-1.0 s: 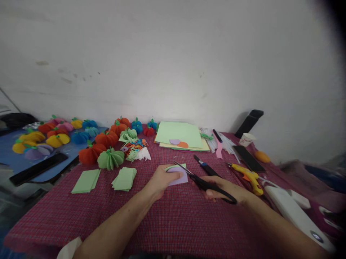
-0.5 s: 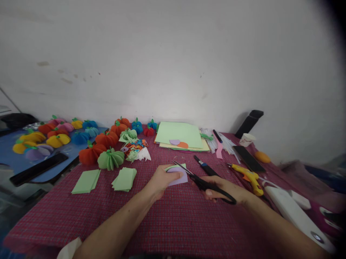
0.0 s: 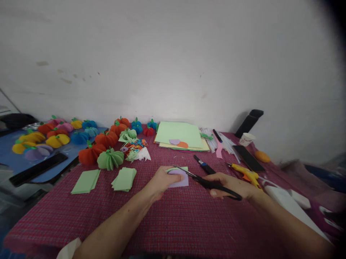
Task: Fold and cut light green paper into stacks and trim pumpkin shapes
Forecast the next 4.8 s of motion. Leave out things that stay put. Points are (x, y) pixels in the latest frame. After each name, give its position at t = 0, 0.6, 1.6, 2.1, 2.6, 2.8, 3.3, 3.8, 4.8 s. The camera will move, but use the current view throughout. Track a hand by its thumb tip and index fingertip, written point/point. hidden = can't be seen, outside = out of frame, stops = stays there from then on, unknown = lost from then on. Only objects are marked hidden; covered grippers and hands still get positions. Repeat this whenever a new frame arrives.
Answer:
black-handled scissors: (205, 183) (208, 181) (186, 169) (191, 166) (191, 154) (188, 155) (185, 157) (192, 173) (184, 178)
folded light green paper with purple template: (178, 177) (180, 180) (179, 180) (178, 172) (173, 158) (170, 159) (168, 160) (167, 160) (165, 161)
left hand: (184, 178)/(184, 175) (185, 181)/(185, 179) (186, 183)/(185, 184) (186, 178)/(186, 176) (175, 161)/(176, 157) (173, 160)/(175, 156) (173, 160)/(174, 157) (171, 159)/(172, 156) (170, 160)/(170, 155)
right hand: (213, 195)/(199, 187) (217, 195)/(202, 187) (186, 180)/(181, 168) (187, 175)/(185, 161) (180, 162)/(187, 151) (177, 164)/(183, 152) (174, 166)/(180, 154) (192, 183)/(186, 174) (182, 190)/(179, 180)

